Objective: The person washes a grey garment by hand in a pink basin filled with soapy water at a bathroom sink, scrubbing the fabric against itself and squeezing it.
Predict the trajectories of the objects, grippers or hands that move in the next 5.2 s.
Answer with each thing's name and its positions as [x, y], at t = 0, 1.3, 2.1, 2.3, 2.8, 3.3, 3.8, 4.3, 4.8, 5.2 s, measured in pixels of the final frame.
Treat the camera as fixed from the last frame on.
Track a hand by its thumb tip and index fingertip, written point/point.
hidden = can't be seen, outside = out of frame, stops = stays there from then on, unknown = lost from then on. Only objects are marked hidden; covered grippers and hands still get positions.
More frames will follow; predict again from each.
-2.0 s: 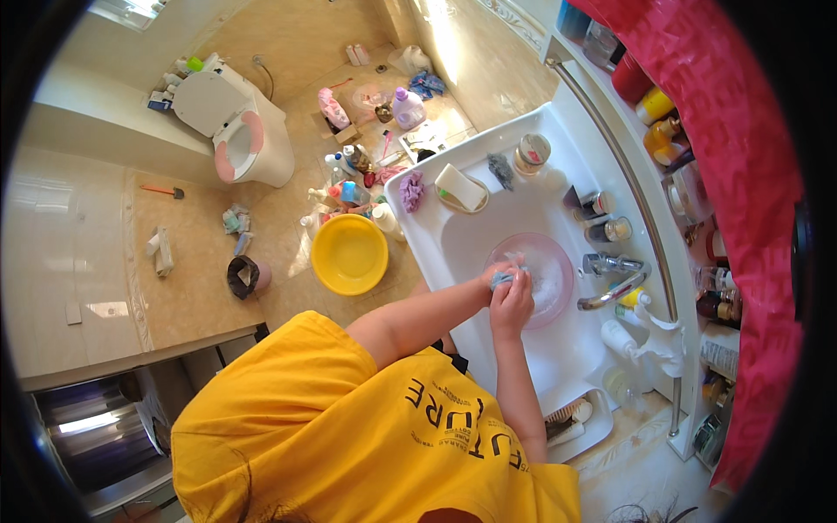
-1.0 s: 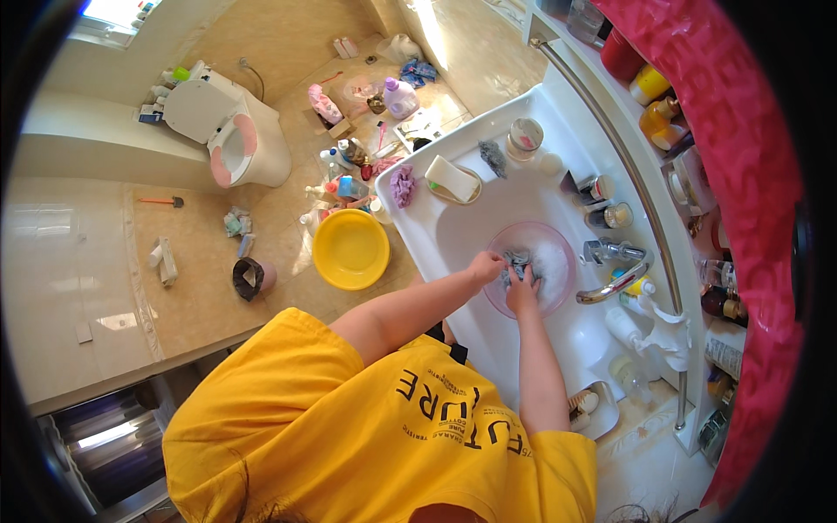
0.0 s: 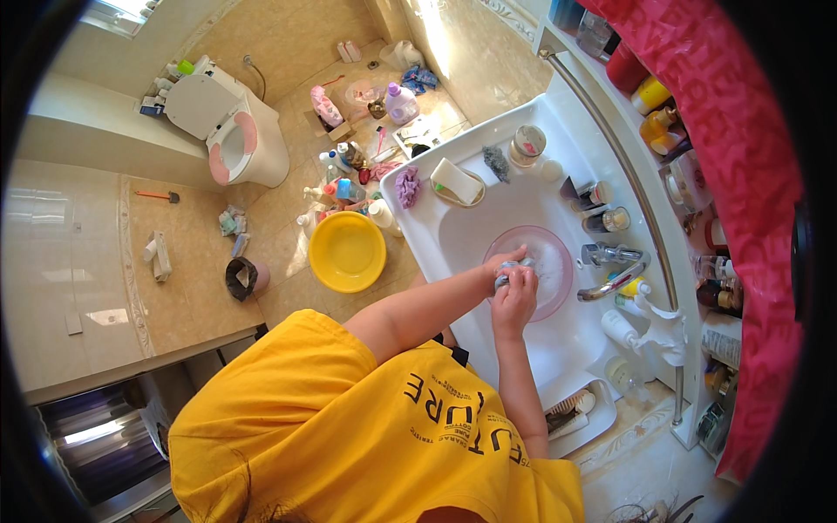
grey garment: [507, 273] [523, 296] [519, 278] [512, 268] [513, 269] [514, 266] [514, 282] [516, 278] [512, 269] [507, 272]
left hand: [523, 245]/[528, 271] [503, 269]/[510, 262] [493, 271]/[498, 270] [485, 274]/[491, 275] [503, 256]/[498, 265] [508, 244]/[518, 263] [507, 262]/[514, 268] [495, 271]/[498, 277] [509, 246]/[513, 265] [517, 247]/[522, 270]
right hand: [510, 282]/[506, 275] [553, 301]/[553, 288] [545, 298]/[547, 286] [520, 288]/[525, 269] [531, 280]/[524, 270] [499, 289]/[496, 283] [537, 284]/[533, 278] [512, 300]/[509, 284] [516, 286]/[516, 274] [498, 287]/[508, 277]

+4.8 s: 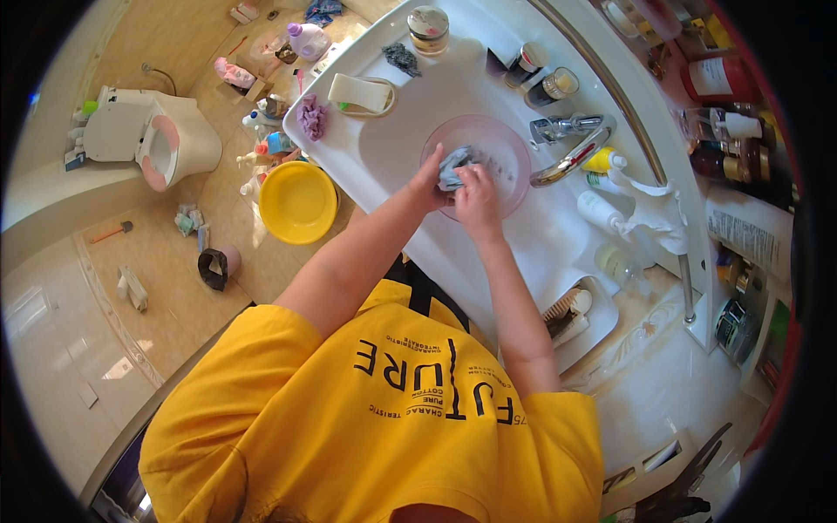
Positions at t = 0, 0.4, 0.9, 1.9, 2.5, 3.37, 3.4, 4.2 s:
grey garment: [454, 169] [446, 174] [467, 180] [459, 168] [440, 177] [471, 168] [471, 166] [446, 173]
left hand: [444, 145]/[458, 164] [453, 143]/[467, 167] [451, 157]/[456, 161] [438, 155]/[446, 172] [452, 144]/[463, 163] [448, 179]/[448, 174] [448, 180]/[450, 176] [437, 140]/[463, 164]
right hand: [462, 187]/[458, 174] [437, 193]/[445, 179] [491, 170]/[497, 162] [476, 179]/[470, 163] [444, 184]/[446, 169] [482, 195]/[479, 171] [478, 197]/[472, 174] [447, 195]/[438, 188]

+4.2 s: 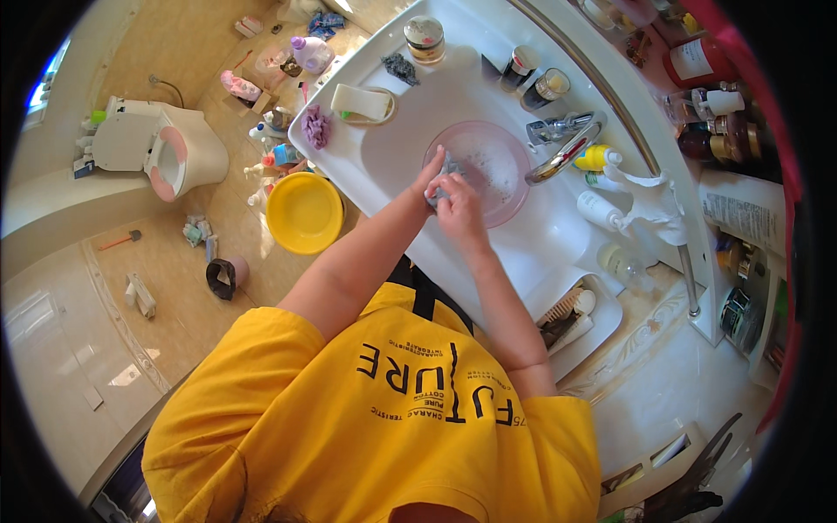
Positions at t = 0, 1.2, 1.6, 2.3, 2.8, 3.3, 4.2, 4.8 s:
grey garment: [447, 178] [471, 175] [467, 174] [452, 172] [449, 192] [467, 173] [437, 175] [451, 174]
left hand: [438, 147]/[465, 170] [459, 186]/[461, 184] [451, 185]/[458, 188] [444, 152]/[463, 163] [451, 168]/[462, 170] [443, 178]/[444, 177] [440, 143]/[461, 167] [454, 166]/[463, 173]
right hand: [448, 199]/[439, 191] [478, 204]/[475, 175] [486, 207]/[479, 187] [431, 199]/[425, 191] [464, 169]/[460, 168] [475, 203]/[468, 177] [428, 198]/[433, 182] [454, 169]/[465, 163]

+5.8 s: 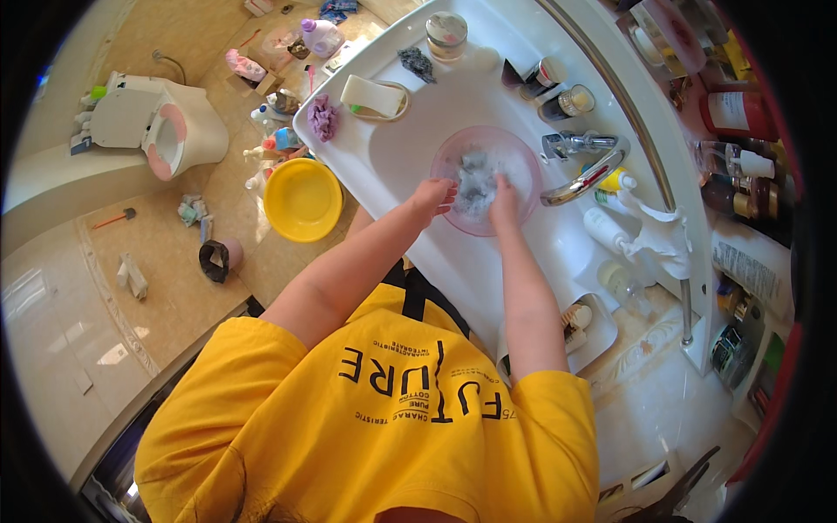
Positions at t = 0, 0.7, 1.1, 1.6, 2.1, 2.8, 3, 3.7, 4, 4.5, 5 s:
grey garment: [476, 180] [464, 177] [469, 191] [473, 170] [463, 172] [454, 188] [463, 187] [469, 174] [468, 171] [455, 174] [467, 191]
left hand: [451, 183]/[456, 186] [459, 159]/[466, 178] [461, 169]/[466, 177] [444, 179]/[452, 183] [447, 161]/[457, 175] [457, 160]/[467, 171] [452, 164]/[458, 175] [442, 184]/[448, 184] [445, 173]/[449, 180] [456, 142]/[464, 166] [459, 166]/[469, 177]
right hand: [497, 192]/[496, 174] [445, 198]/[439, 193] [500, 183]/[493, 182] [462, 207]/[460, 179] [478, 191]/[466, 171] [459, 185]/[464, 173] [484, 178]/[486, 167] [478, 213]/[470, 200] [486, 190]/[475, 185] [443, 197]/[437, 192] [486, 183]/[483, 171]

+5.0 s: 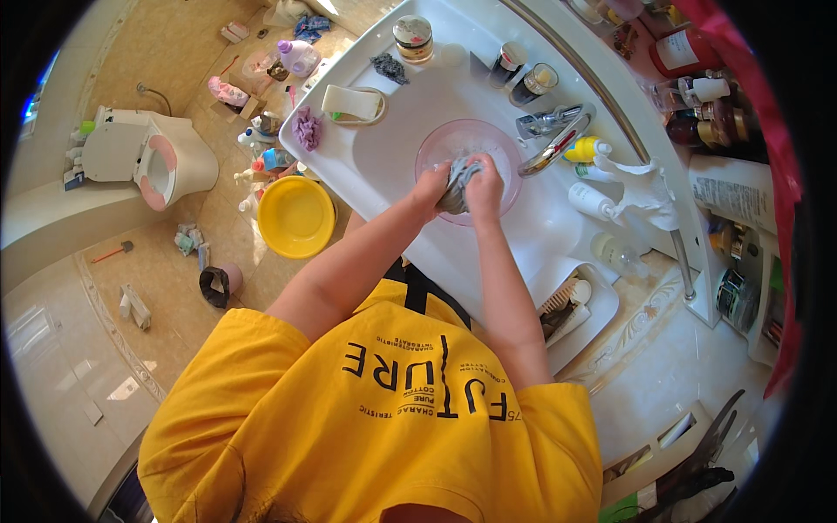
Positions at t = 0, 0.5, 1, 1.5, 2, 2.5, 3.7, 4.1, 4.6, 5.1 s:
grey garment: [458, 184] [476, 178] [463, 175] [481, 172] [463, 176] [457, 179] [460, 175] [451, 179] [457, 161] [459, 185]
left hand: [448, 161]/[459, 171] [471, 183]/[464, 172] [429, 148]/[420, 140] [400, 141]/[414, 134] [435, 197]/[438, 190] [435, 185]/[436, 180] [439, 175]/[443, 179] [436, 166]/[439, 172] [437, 139]/[454, 156] [440, 168]/[446, 178]
right hand: [475, 174]/[471, 163] [492, 180]/[488, 162] [521, 196]/[525, 184] [551, 189]/[552, 177] [487, 176]/[487, 162] [476, 182]/[477, 163] [475, 178]/[477, 168] [465, 177]/[463, 164] [425, 169]/[430, 171] [477, 160]/[480, 163]

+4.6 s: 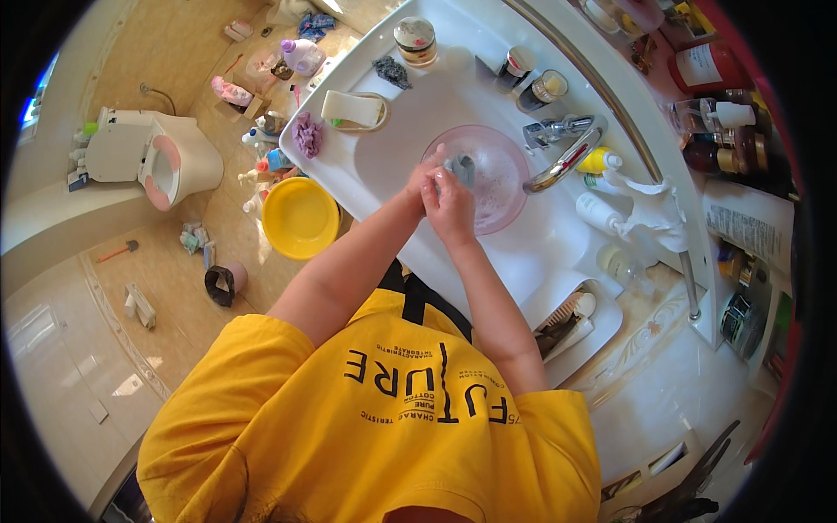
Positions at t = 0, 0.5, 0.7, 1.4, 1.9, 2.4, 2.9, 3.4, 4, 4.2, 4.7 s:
grey garment: [459, 170] [463, 192] [459, 183] [431, 177] [446, 209] [460, 181] [450, 184] [460, 176] [462, 185] [453, 194] [454, 187]
left hand: [439, 146]/[457, 164] [442, 175]/[449, 184] [445, 186]/[441, 188] [432, 155]/[445, 169] [452, 167]/[467, 179] [446, 180]/[445, 183] [442, 168]/[442, 172] [444, 157]/[457, 171] [443, 179]/[443, 183] [441, 183]/[440, 183] [442, 171]/[445, 177]
right hand: [426, 180]/[431, 181] [481, 166]/[485, 169] [476, 186]/[480, 169] [426, 182]/[430, 185] [453, 159]/[454, 169] [474, 191]/[473, 175] [464, 178]/[461, 175] [440, 184]/[441, 178] [479, 187]/[480, 167] [469, 203]/[461, 183] [473, 187]/[465, 180]

